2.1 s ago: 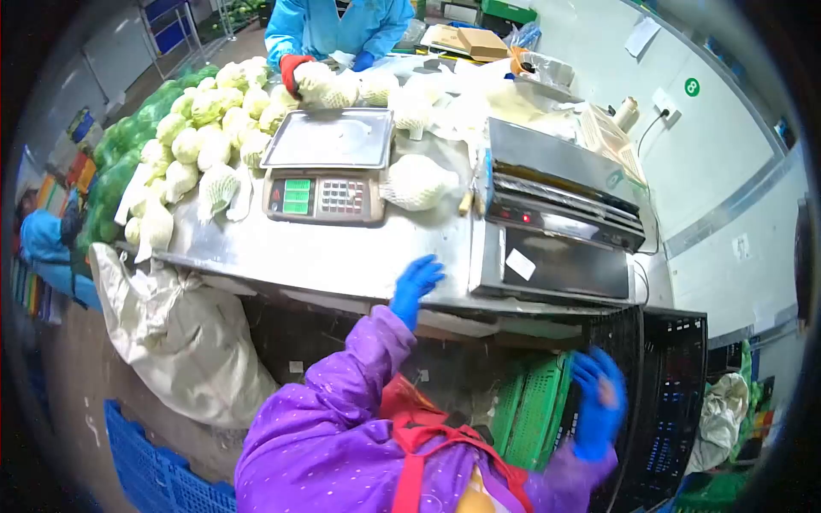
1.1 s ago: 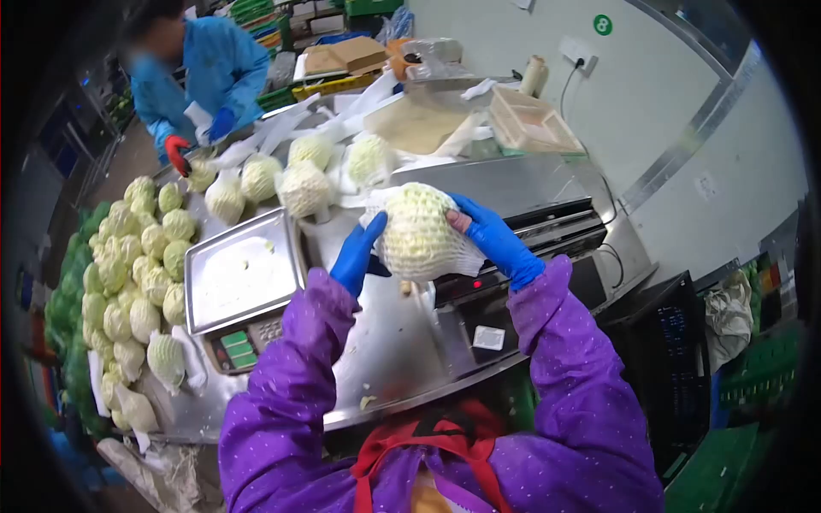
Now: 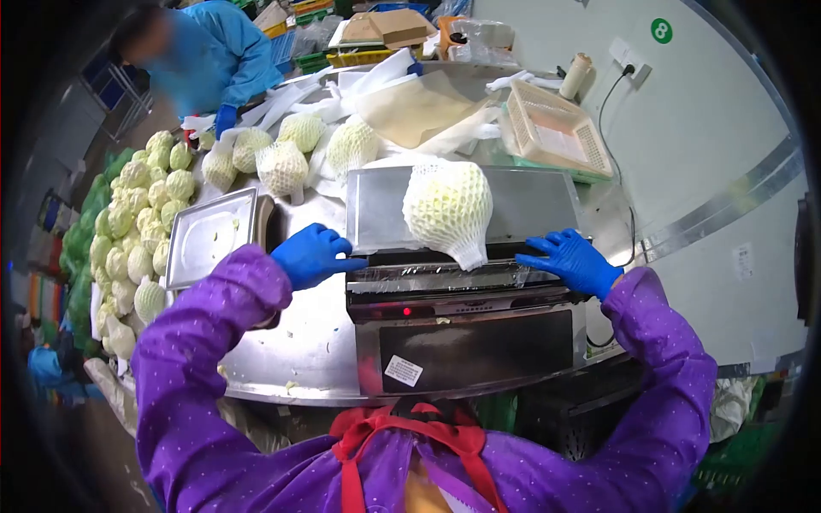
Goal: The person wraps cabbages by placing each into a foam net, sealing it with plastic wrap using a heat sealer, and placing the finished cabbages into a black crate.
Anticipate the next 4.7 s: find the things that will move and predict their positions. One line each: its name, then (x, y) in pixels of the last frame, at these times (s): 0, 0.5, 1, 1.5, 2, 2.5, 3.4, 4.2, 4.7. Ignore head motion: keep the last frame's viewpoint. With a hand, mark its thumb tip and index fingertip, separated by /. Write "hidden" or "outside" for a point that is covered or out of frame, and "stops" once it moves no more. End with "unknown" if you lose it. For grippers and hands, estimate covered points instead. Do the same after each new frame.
cabbage in foam net: (448, 208) (448, 208) (448, 208) (448, 199) (454, 323) (417, 361) (407, 378) (383, 372) (403, 357)
clear plastic wrap: (443, 272) (445, 265) (439, 183) (451, 219) (448, 297) (463, 275) stops
left hand: (336, 264)/(362, 262) (373, 277)/(386, 276) (348, 161)/(378, 129) (428, 220)/(426, 155) (425, 358)/(429, 290) (387, 366)/(410, 359) (321, 344)/(340, 348) (347, 354)/(347, 352) (346, 323)/(345, 326)
right hand: (555, 268)/(523, 257) (520, 246)/(517, 248) (543, 175)/(529, 142) (480, 207)/(473, 150) (500, 343)/(485, 280) (476, 357)/(471, 364) (516, 369)/(497, 380) (484, 354)/(470, 371) (462, 331)/(465, 340)

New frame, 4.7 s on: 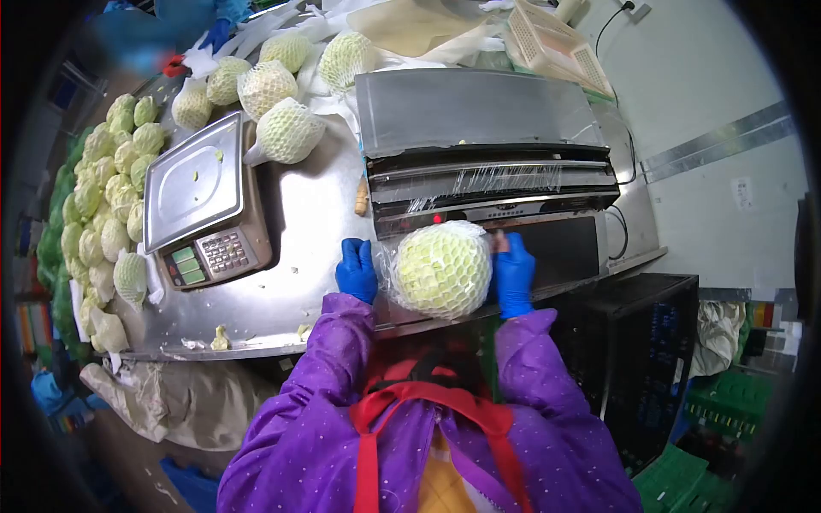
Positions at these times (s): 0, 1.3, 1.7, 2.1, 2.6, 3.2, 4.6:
cabbage in foam net: (443, 269) (414, 412) (643, 374) (656, 314) (650, 329) stops
cabbage in foam net: (289, 131) (289, 131) (289, 131) (289, 131) (289, 131) (289, 131) (448, 105)
left hand: (366, 242)/(364, 247) (419, 341)/(444, 311) (648, 363)/(657, 319) (608, 395)/(618, 378) (610, 360)/(630, 333) (283, 148)/(271, 163) (433, 66)/(418, 72)
right hand: (500, 236)/(501, 246) (484, 489)/(466, 379) (664, 388)/(648, 353) (657, 328)/(650, 313) (682, 335)/(682, 328) (278, 80)/(296, 66) (529, 78)/(503, 77)

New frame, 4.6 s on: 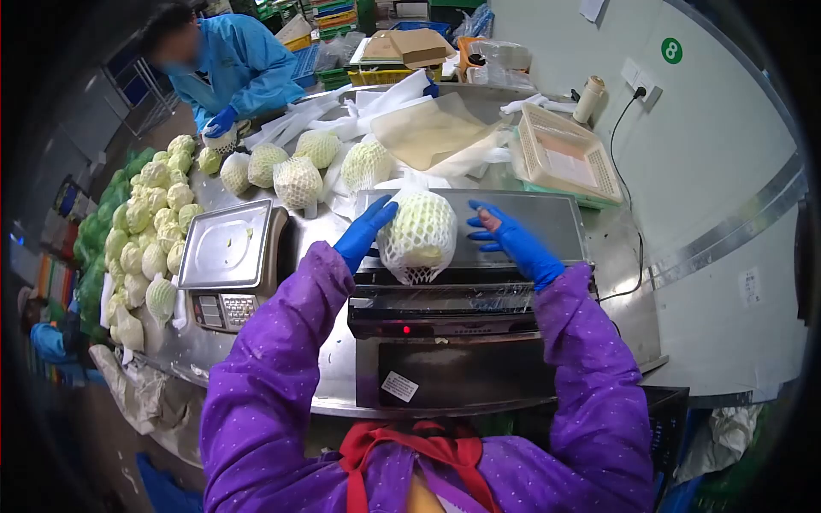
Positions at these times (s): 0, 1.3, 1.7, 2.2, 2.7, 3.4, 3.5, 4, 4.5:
cabbage in foam net: (418, 233) (433, 216) (433, 216) (433, 216) (450, 259) (421, 375) (423, 381) (413, 381) (374, 373)
clear plastic wrap: (449, 301) (442, 298) (446, 283) (444, 207) (455, 291) (459, 298) stops
left hand: (394, 205)/(396, 202) (354, 291)/(376, 295) (353, 269)/(357, 271) (376, 230)/(400, 176) (417, 295)/(426, 206) (382, 376)/(403, 355) (357, 370)/(376, 354) (338, 354)/(343, 363) (347, 342)/(352, 346)
right hand: (484, 212)/(470, 206) (525, 291)/(513, 289) (544, 269)/(541, 271) (505, 192)/(477, 164) (479, 299)/(475, 251) (494, 382)/(485, 385) (496, 399)/(484, 402) (495, 402)/(482, 394) (400, 345)/(398, 350)

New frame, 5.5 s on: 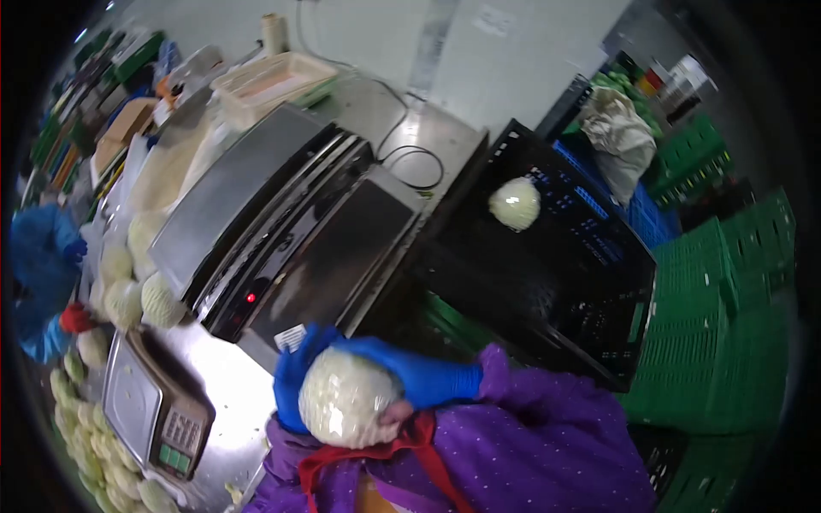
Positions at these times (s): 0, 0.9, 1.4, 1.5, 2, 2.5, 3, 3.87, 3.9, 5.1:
cabbage in foam net: (350, 398) (480, 220) (484, 227) stops
cabbage in foam net: (163, 301) (163, 301) (163, 301) (163, 301) (163, 301) (174, 302) (137, 300) (205, 201) stops
clear plastic wrap: (240, 243) (240, 243) (240, 243) (240, 243) (240, 243) (240, 243) (240, 243) (240, 243) (240, 243) (225, 210)
left hand: (284, 350)/(321, 327) (488, 275)/(467, 264) (482, 279)/(470, 260) (475, 285)/(461, 278) (302, 251)/(289, 226) (163, 348)/(175, 347) (120, 327)/(131, 303) (179, 310)/(182, 288) (181, 312)/(189, 289) (205, 240)/(170, 196)
right hand: (382, 423)/(344, 341) (492, 229)/(499, 214) (520, 196)/(509, 195) (522, 204)/(512, 203) (414, 122)/(398, 124) (135, 293)/(146, 274) (124, 305)/(101, 291) (299, 162)/(270, 178) (301, 161)/(273, 182) (240, 176)/(215, 164)

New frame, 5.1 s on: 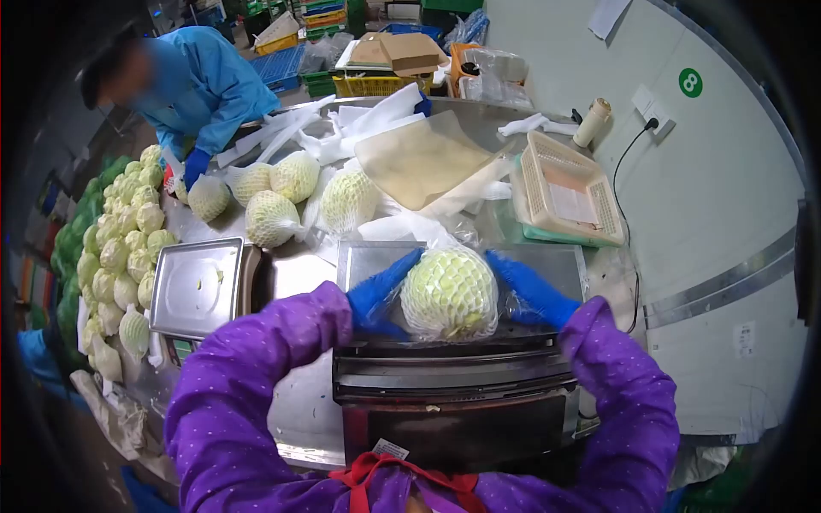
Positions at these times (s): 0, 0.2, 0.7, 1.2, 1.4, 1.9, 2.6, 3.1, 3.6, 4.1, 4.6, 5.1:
cabbage in foam net: (449, 294) (448, 305) (440, 472) (412, 453) (407, 461) (402, 437) outside outside outside (550, 509) (540, 497) (556, 504)
clear plastic wrap: (449, 301) (448, 325) (442, 413) (462, 360) (462, 360) (462, 360) (462, 360) hidden hidden hidden hidden hidden
left hand: (411, 331)/(418, 253) (422, 343)/(421, 261) (408, 502)/(410, 444) (371, 462)/(389, 440) (331, 465)/(351, 438) (344, 402)/(347, 407) (304, 492)/(319, 445) (380, 504)/(417, 499) outside/(612, 512) (586, 493)/(610, 482) (580, 496)/(603, 480) (589, 495)/(598, 464)
right hand: (493, 297)/(484, 259) (476, 325)/(479, 273) (485, 489)/(475, 459) (482, 455)/(471, 456) (478, 463)/(466, 465) (458, 418)/(459, 423) (339, 480)/(330, 471) outside outside outside/(577, 501) (540, 502)/(565, 486) outside/(575, 499)

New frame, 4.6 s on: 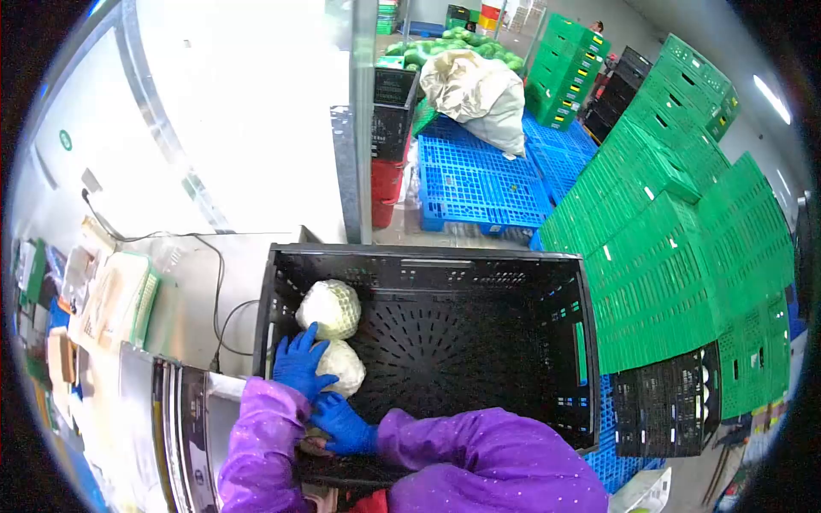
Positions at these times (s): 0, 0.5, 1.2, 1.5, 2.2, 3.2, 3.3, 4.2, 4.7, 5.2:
black plastic crate: (430, 353) (430, 353) (430, 353) (430, 353) (430, 353) (430, 353) (387, 349) (316, 396) (427, 315) (419, 342)
left hand: (334, 382)/(325, 345) (294, 402)/(272, 374) unknown
right hand: (316, 441)/(299, 411) (320, 441)/(309, 409) outside unknown

